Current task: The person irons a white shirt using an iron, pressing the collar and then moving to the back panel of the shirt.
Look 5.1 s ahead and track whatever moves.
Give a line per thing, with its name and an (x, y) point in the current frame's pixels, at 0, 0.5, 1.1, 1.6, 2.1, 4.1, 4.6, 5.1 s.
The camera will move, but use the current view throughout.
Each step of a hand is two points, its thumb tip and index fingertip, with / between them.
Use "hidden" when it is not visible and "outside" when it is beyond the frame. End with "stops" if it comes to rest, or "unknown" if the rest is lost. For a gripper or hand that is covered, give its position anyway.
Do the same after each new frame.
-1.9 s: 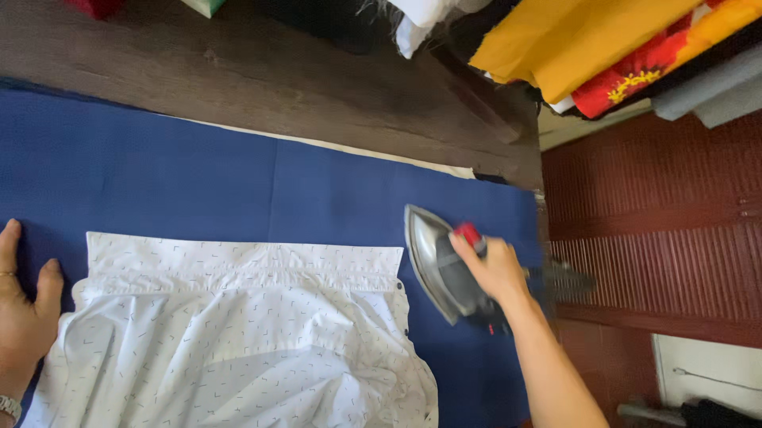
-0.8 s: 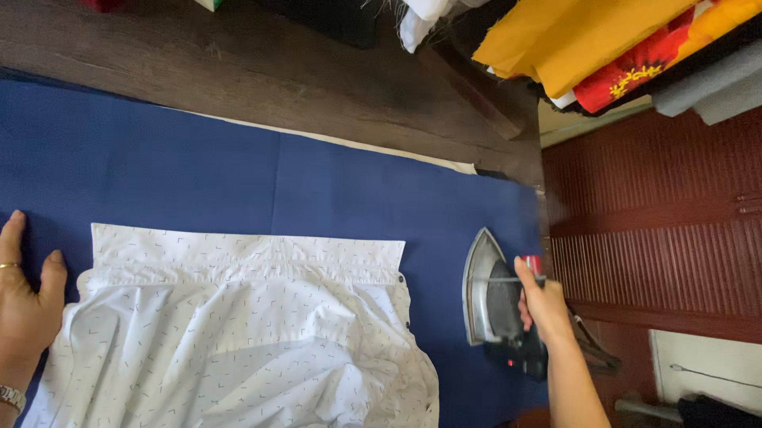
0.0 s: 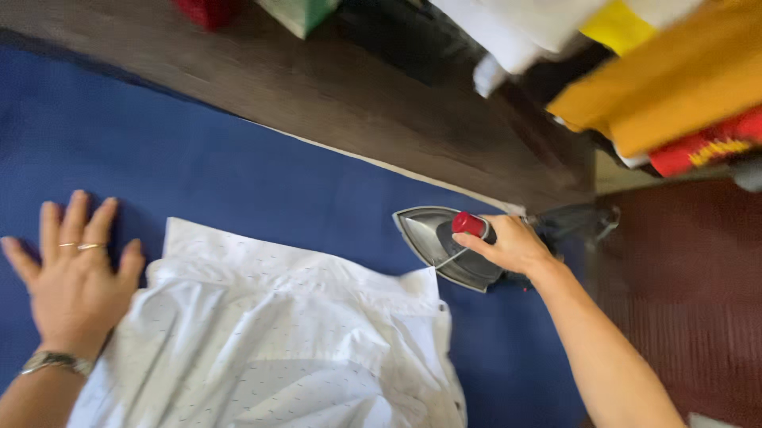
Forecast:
steam iron with red knob: (458, 247) (284, 204) (307, 204) (532, 275) (550, 349) (566, 313) (545, 341) (521, 250)
left hand: (137, 250)/(110, 204) (134, 249)/(98, 203) (97, 254)/(64, 214) (99, 246)/(67, 210) unknown
right hand: (456, 239)/(481, 249) (260, 198)/(303, 203) (267, 185)/(318, 192) (530, 239)/(546, 274) (561, 316)/(580, 357) (580, 273)/(592, 319) (554, 318)/(575, 347) (530, 220)/(542, 238)

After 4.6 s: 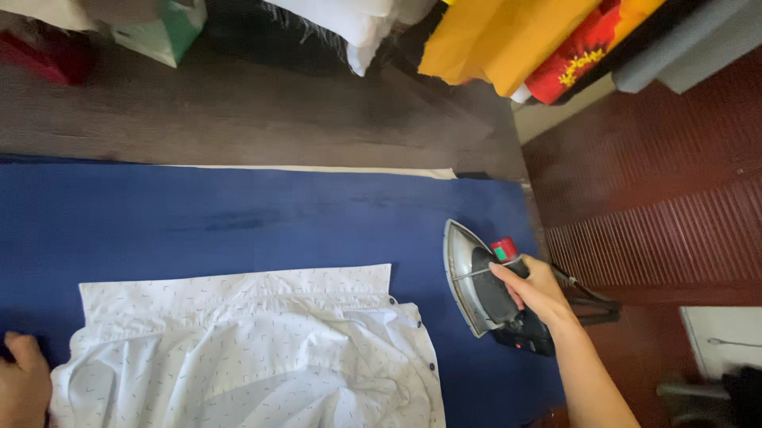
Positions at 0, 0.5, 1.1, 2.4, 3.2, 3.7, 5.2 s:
steam iron with red knob: (488, 288) (451, 210) (450, 196) stops
left hand: (12, 332)/(18, 358) (14, 334)/outside stops
right hand: (491, 264)/(515, 285) (450, 180)/(466, 193) (454, 170)/(465, 178) stops

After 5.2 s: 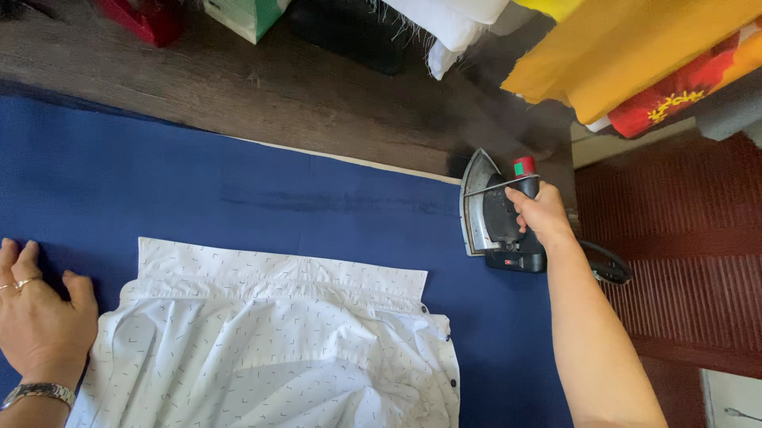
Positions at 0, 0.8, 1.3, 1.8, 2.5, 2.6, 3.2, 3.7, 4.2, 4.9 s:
steam iron with red knob: (499, 214) (498, 214) (498, 214) (497, 214) (497, 214) (497, 214) (493, 212) (481, 213) (434, 197) (434, 195)
right hand: (507, 189)/(520, 196) (507, 190)/(522, 196) (507, 190)/(521, 196) (507, 190)/(522, 196) (507, 190)/(521, 196) (507, 190)/(521, 197) (500, 192)/(515, 195) (488, 191)/(496, 189) (437, 177)/(443, 173) (437, 172)/(444, 171)

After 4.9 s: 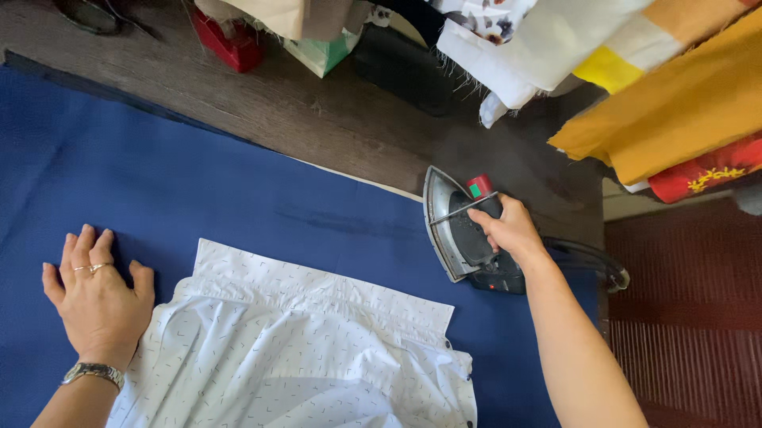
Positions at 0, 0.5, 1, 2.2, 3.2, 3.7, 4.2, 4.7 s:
steam iron with red knob: (467, 232) (469, 229) (464, 231) (327, 206) (436, 231) (462, 238) (413, 236) (302, 208)
left hand: (136, 267)/(106, 235) (135, 266)/(107, 235) (153, 262)/(138, 232) (150, 261)/(133, 233) stops
right hand: (472, 211)/(479, 210) (473, 207)/(487, 217) (467, 210)/(484, 219) (329, 194)/(342, 182) (447, 216)/(461, 210) (471, 221)/(484, 219) (422, 230)/(432, 219) (307, 201)/(320, 184)

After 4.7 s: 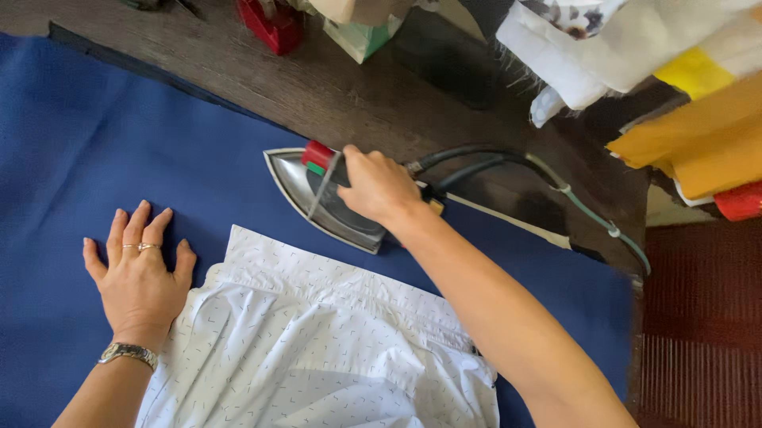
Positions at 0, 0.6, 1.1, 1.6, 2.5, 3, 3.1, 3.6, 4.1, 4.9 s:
steam iron with red knob: (337, 197) (450, 244) (584, 316) (579, 321) (365, 221) (323, 204) (349, 214) (551, 303) (589, 376) (430, 299)
right hand: (343, 190)/(357, 174) (469, 246)/(479, 232) (600, 309)/(604, 315) (590, 316)/(598, 322) (366, 216)/(385, 209) (316, 198)/(333, 190) (348, 211)/(364, 204) (555, 291)/(559, 298) (599, 357)/(613, 382) (424, 304)/(439, 295)

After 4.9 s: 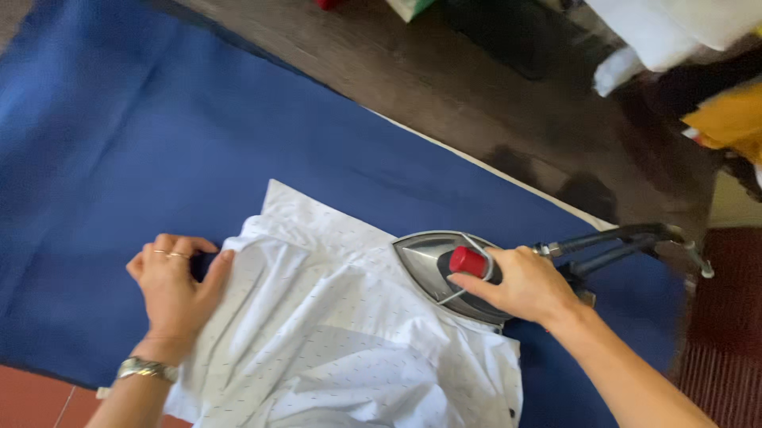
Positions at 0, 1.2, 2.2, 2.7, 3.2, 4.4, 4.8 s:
steam iron with red knob: (462, 276) (392, 246) (351, 228) (330, 223) (471, 277) (387, 244) (516, 268)
left hand: (233, 254)/(216, 251) (216, 262)/(206, 275) (217, 262)/(201, 288) (213, 267)/(199, 289) (207, 269)/(199, 289) (203, 269)/(196, 286) (198, 269)/(197, 282)
right hand: (456, 279)/(472, 273) (378, 246)/(419, 253) (334, 239)/(368, 237) (305, 222)/(351, 226) (468, 278)/(491, 279) (369, 242)/(418, 250) (515, 255)/(544, 272)

